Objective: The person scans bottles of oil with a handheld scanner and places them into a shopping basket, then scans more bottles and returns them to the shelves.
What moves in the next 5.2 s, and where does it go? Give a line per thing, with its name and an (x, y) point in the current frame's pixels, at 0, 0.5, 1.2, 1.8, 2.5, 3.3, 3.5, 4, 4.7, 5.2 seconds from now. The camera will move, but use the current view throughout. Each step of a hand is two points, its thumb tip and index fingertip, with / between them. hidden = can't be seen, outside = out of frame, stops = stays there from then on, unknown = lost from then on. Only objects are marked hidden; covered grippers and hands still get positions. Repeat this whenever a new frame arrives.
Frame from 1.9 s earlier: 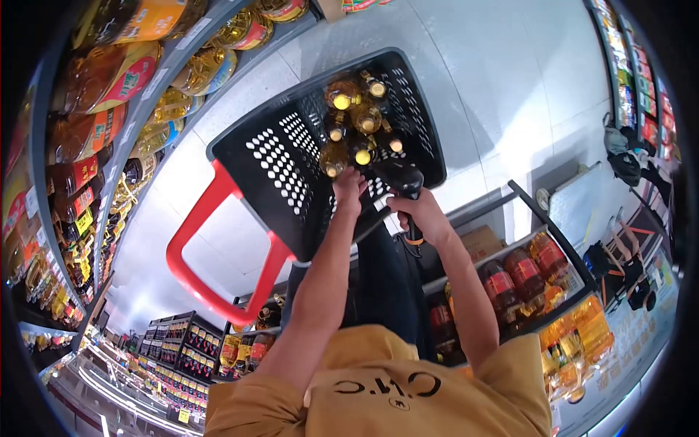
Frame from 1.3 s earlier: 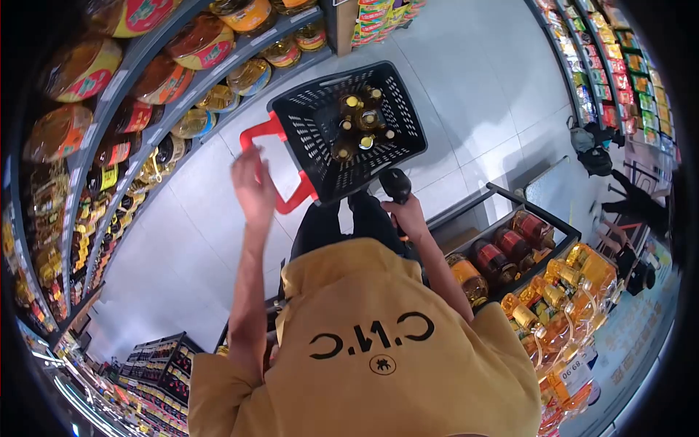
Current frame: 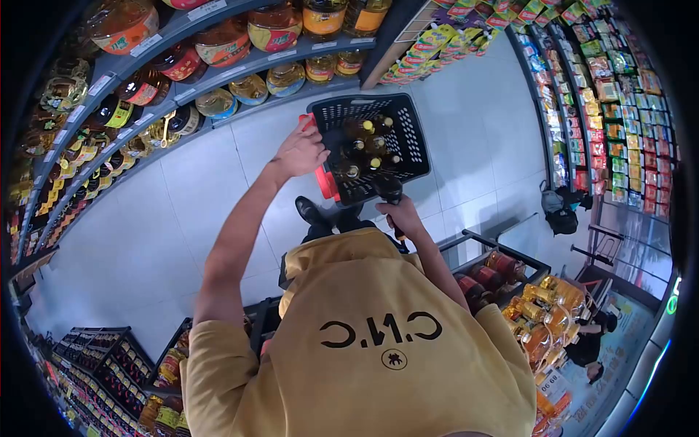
black shopping basket with red handle: (367, 149) (367, 146) (336, 155) (288, 176) (244, 210) (243, 213) (243, 213) (242, 213) (239, 215) (232, 214)
black handheld barcode scanner: (390, 191) (387, 199) (393, 182) (347, 192) (289, 204) (282, 200) (295, 192) (313, 165) (281, 189) (294, 171)
left hand: (325, 156)/(317, 154) (315, 132)/(319, 147) (267, 160)/(271, 176) (205, 216)/(213, 229) (168, 270)/(180, 280) (180, 284)/(185, 292) (180, 284)/(185, 292) (178, 285)/(183, 295) (187, 293)/(199, 301) (199, 299)/(215, 304)
right hand: (377, 205)/(383, 205) (375, 212)/(381, 211) (386, 199)/(390, 197) (344, 208)/(347, 204) (292, 221)/(296, 214) (288, 217)/(291, 211) (299, 209)/(304, 202) (316, 183)/(322, 177) (287, 206)/(292, 199) (301, 187)/(305, 181)

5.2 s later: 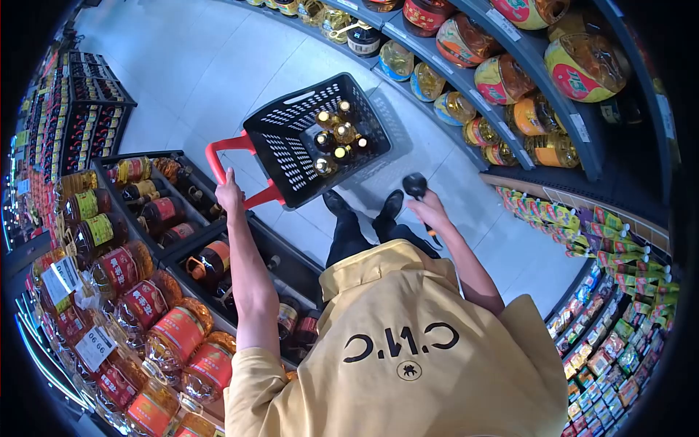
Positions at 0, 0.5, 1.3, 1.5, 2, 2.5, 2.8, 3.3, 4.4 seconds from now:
black shopping basket with red handle: (317, 140) (307, 131) (305, 135) (308, 130) (306, 134) (291, 136) (288, 131) (279, 117) (221, 73)
black handheld barcode scanner: (415, 188) (275, 177) (302, 192) (321, 188) (327, 182) (338, 175) (357, 157) (354, 119) (283, 64)
left hand: (229, 167)/(235, 185) (231, 162)/(232, 170) (244, 180)/(250, 189) (254, 187)/(264, 195) (290, 203)/(269, 190) (312, 215)/(291, 209) (333, 204)/(312, 203) (334, 169)/(314, 173) (268, 95)/(254, 108)
right hand: (406, 203)/(412, 202) (266, 191)/(279, 181) (293, 207)/(301, 211) (311, 204)/(318, 208) (321, 198)/(330, 190) (328, 193)/(339, 181) (349, 173)/(362, 162) (345, 134)/(357, 126) (274, 81)/(292, 71)

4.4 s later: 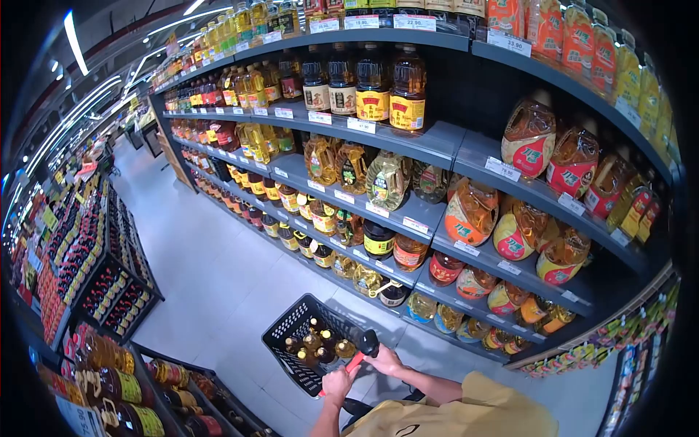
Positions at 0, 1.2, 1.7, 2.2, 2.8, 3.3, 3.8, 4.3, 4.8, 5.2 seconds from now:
black shopping basket with red handle: (312, 344) (291, 293) (265, 271) (238, 261) (223, 240) (209, 220) (193, 215) (179, 212) (176, 201) (173, 194)
black handheld barcode scanner: (367, 343) (302, 306) (282, 283) (266, 258) (248, 236) (224, 218) (210, 211) (195, 203) (184, 198) (176, 194)
left hand: (359, 368)/(343, 376) (307, 330)/(297, 334) (286, 304)/(276, 309) (271, 280)/(261, 284) (248, 257)/(243, 259) (229, 234)/(223, 242) (211, 220)/(207, 228) (198, 214)/(194, 220) (187, 209)/(183, 215) (180, 206)/(176, 211)
right hand: (364, 358)/(373, 347) (304, 317)/(309, 310) (284, 293)/(288, 287) (262, 267)/(269, 261) (244, 242)/(250, 239) (222, 223)/(228, 220) (208, 215)/(213, 213) (193, 207)/(198, 204) (182, 201)/(187, 201) (176, 196)/(179, 196)

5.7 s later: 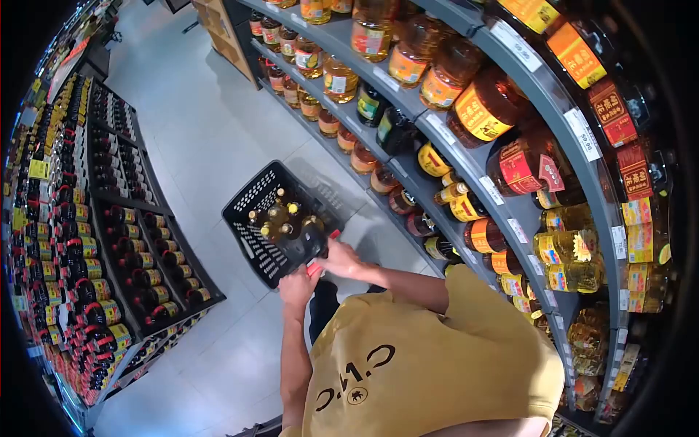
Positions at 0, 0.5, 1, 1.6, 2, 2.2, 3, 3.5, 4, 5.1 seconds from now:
black shopping basket with red handle: (280, 223) (241, 196) (225, 157) (212, 130) (205, 133) (203, 132) (213, 126) (218, 125) (215, 126) (220, 121)
black handheld barcode scanner: (313, 240) (279, 200) (256, 171) (236, 145) (240, 140) (236, 138) (235, 141) stops
left hand: (321, 269)/(305, 274) (282, 233)/(270, 235) (259, 202)/(246, 206) (240, 171)/(227, 178) stops
right hand: (318, 260)/(321, 241) (274, 220)/(286, 203) (251, 186)/(259, 177) (231, 158)/(243, 150) (232, 155)/(244, 147) (228, 151)/(239, 142) stops

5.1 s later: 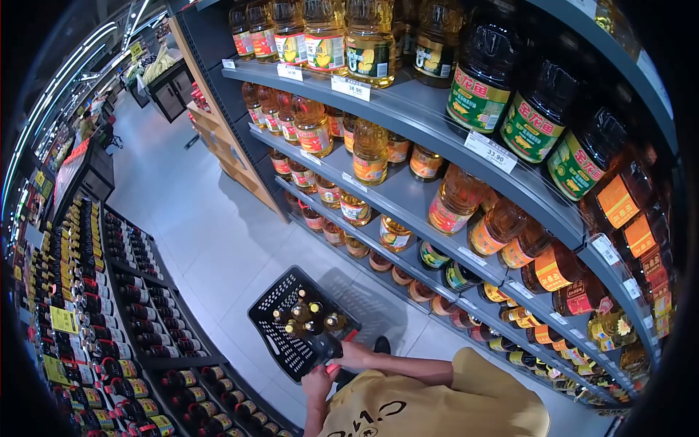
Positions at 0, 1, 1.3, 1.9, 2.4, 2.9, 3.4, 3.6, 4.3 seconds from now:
black shopping basket with red handle: (303, 322) (281, 300) (276, 294) (265, 278) (256, 268) (251, 258) (249, 255) (249, 254) (245, 259)
black handheld barcode scanner: (327, 346) (295, 314) (287, 304) (267, 284) (257, 269) (252, 250) (251, 245) (249, 245) (232, 266)
left hand: (340, 369)/(325, 373) (301, 338)/(289, 342) (293, 327)/(281, 332) (277, 306)/(265, 311) (263, 289)/(253, 295) (251, 272)/(243, 276) (246, 265)/(242, 270) (245, 265)/(241, 269) (237, 285)/(230, 285)
right hand: (334, 362)/(334, 349) (295, 329)/(299, 317) (288, 318)/(291, 309) (269, 294)/(271, 287) (256, 279)/(260, 271) (248, 262)/(255, 253) (247, 257)/(252, 248) (244, 257)/(251, 247) (231, 276)/(235, 268)

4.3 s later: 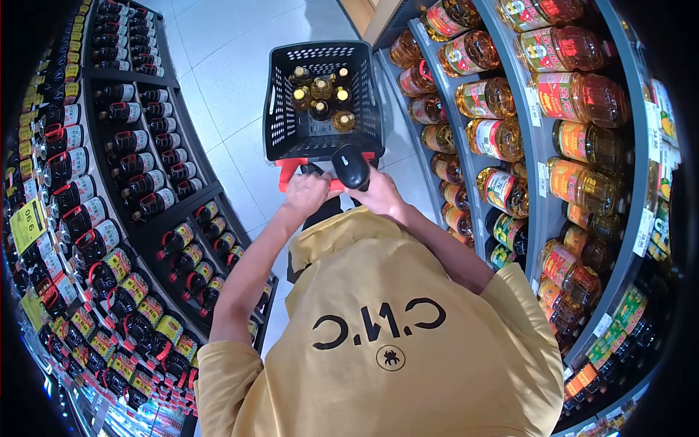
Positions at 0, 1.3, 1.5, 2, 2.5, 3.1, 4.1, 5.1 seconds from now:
black shopping basket with red handle: (322, 104) (317, 119) stops
black handheld barcode scanner: (351, 168) (342, 168) (375, 154) (374, 114) (365, 101) (359, 101) (355, 106) (347, 112)
small bottle of golden oil: (343, 121) (343, 121) (343, 121) (343, 121) (343, 121) (303, 95) (306, 104) (301, 99)
left hand: (340, 191)/(324, 181) (293, 216)/(286, 203) (338, 214)/(336, 192) (353, 142)/(353, 142) (342, 145)/(339, 152) (320, 137)/(330, 137) (340, 140)/(339, 142) (330, 139)/(326, 141)
right hand: (348, 190)/(353, 170) (342, 190)/(345, 173) (368, 174)/(375, 165) (367, 127)/(373, 126) (360, 112)/(366, 113) (355, 113)/(359, 112) (351, 117)/(356, 115) (345, 120)/(350, 122)

